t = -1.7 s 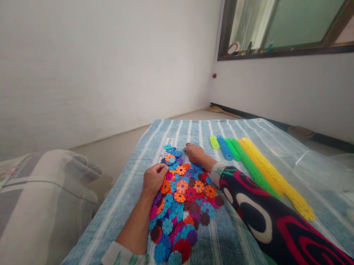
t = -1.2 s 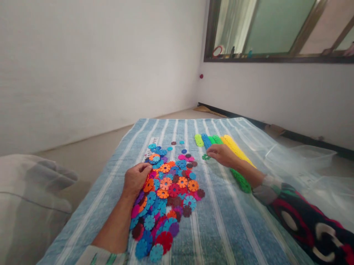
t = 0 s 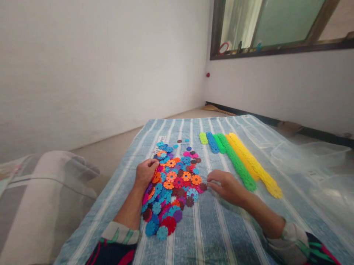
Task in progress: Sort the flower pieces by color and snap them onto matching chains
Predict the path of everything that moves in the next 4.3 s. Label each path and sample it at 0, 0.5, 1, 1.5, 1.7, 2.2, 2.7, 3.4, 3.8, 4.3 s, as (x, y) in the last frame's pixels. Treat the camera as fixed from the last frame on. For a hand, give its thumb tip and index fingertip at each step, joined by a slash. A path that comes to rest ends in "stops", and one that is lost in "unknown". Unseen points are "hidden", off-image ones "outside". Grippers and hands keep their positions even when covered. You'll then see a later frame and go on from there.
pile of multicolored flower pieces: (172, 186) (174, 189) (175, 188) (174, 185) (175, 186) (174, 183) (176, 184) (178, 186) (176, 188) (180, 189)
left hand: (158, 162)/(159, 163) (170, 168)/(171, 166) (196, 185)/(196, 178) (197, 187)/(195, 180) (188, 179)/(186, 174) (187, 172)/(190, 166) (186, 173)/(189, 170) (188, 174)/(190, 170) (166, 157)/(167, 155) (190, 168)/(188, 161)
right hand: (210, 184)/(208, 186) (194, 186)/(190, 185) (201, 177)/(197, 176) (201, 177)/(197, 177) (200, 177)/(195, 179) (196, 179)/(198, 189) (202, 170)/(203, 180) (202, 172)/(202, 181) stops

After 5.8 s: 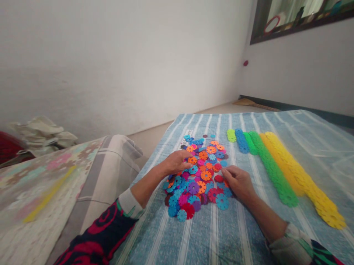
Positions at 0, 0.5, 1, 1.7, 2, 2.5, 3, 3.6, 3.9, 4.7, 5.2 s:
left hand: (192, 166)/(195, 160) (194, 169)/(196, 165) (186, 184)/(191, 176) (212, 161)/(216, 158) (209, 158)/(210, 151) (205, 161)/(203, 149) (199, 162)/(199, 153) (191, 159)/(195, 154) (188, 161)/(193, 159) (197, 155)/(199, 150) (198, 149)/(198, 150)

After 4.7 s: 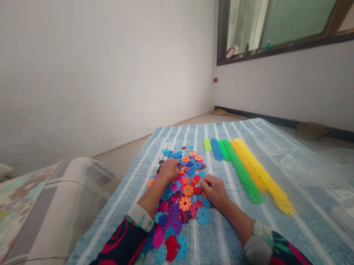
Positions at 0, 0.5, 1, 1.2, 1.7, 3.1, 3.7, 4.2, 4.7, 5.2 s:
blue flower piece: hidden hidden (197, 161) (209, 157) (219, 155) (218, 157) (218, 157) (218, 157) hidden hidden
blue flower piece: hidden hidden hidden hidden hidden hidden hidden (210, 158) (219, 158) (220, 158)
left hand: (177, 171)/(179, 165) (178, 165)/(178, 166) (193, 158)/(195, 160) (206, 158)/(209, 156) (216, 155)/(219, 155) (181, 167)/(182, 164) (178, 161)/(179, 164) (205, 159)/(207, 161) (214, 156)/(216, 156) (216, 160)/(216, 155)
right hand: (201, 181)/(201, 188) (200, 180)/(200, 188) (200, 180)/(199, 187) (201, 186)/(199, 192) (207, 191)/(206, 199) stops

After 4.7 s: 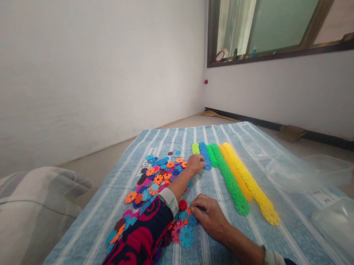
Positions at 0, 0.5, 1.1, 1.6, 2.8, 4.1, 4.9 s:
left hand: (203, 164)/(205, 163) (204, 167)/(204, 162) (179, 172)/(180, 175) (146, 196)/(149, 198) (152, 205)/(150, 206) (204, 164)/(207, 162) (166, 188)/(169, 189)
right hand: (193, 208)/(191, 217) (193, 209)/(191, 218) (193, 209)/(192, 220) (193, 210)/(194, 219) (194, 209)/(194, 217) (195, 202)/(198, 217) (196, 204)/(199, 220)

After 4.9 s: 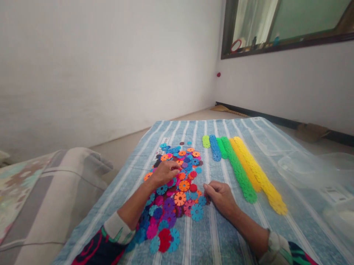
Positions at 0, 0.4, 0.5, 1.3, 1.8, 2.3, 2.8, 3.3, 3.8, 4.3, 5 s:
blue flower piece: hidden hidden hidden hidden hidden (195, 162) (199, 162) (216, 157) stops
left hand: (178, 171)/(180, 172) (166, 179)/(168, 181) (168, 182)/(168, 183) (168, 198)/(169, 199) (180, 176)/(183, 176) (189, 170)/(188, 171) (198, 158)/(196, 164) (216, 153)/(216, 156) (216, 159)/(214, 155) (199, 155)/(199, 155) (194, 163)/(193, 160)

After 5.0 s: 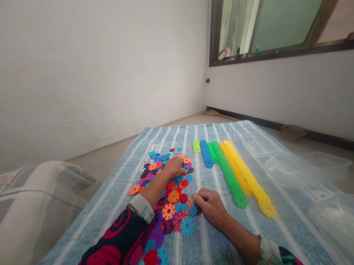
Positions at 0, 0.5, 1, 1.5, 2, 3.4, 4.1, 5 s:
blue flower piece: hidden (189, 170) (209, 165) (210, 164) hidden (210, 168) stops
pile of multicolored flower pieces: (162, 203) (162, 203) (162, 203) (162, 203) (162, 203) (162, 203) (162, 203) (156, 213)
left hand: (185, 172)/(184, 168) (187, 171)/(185, 171) (209, 163)/(209, 163) (210, 166)/(212, 162) (212, 167)/(214, 165) (185, 170)/(185, 169) (141, 191)/(145, 190) (137, 188)/(139, 188)
right hand: (194, 196)/(197, 209) (193, 195)/(196, 209) (194, 194)/(197, 208) (194, 195)/(197, 208) (193, 195)/(196, 208) (193, 197)/(198, 209) (195, 199)/(200, 212) (156, 258)/(157, 255)

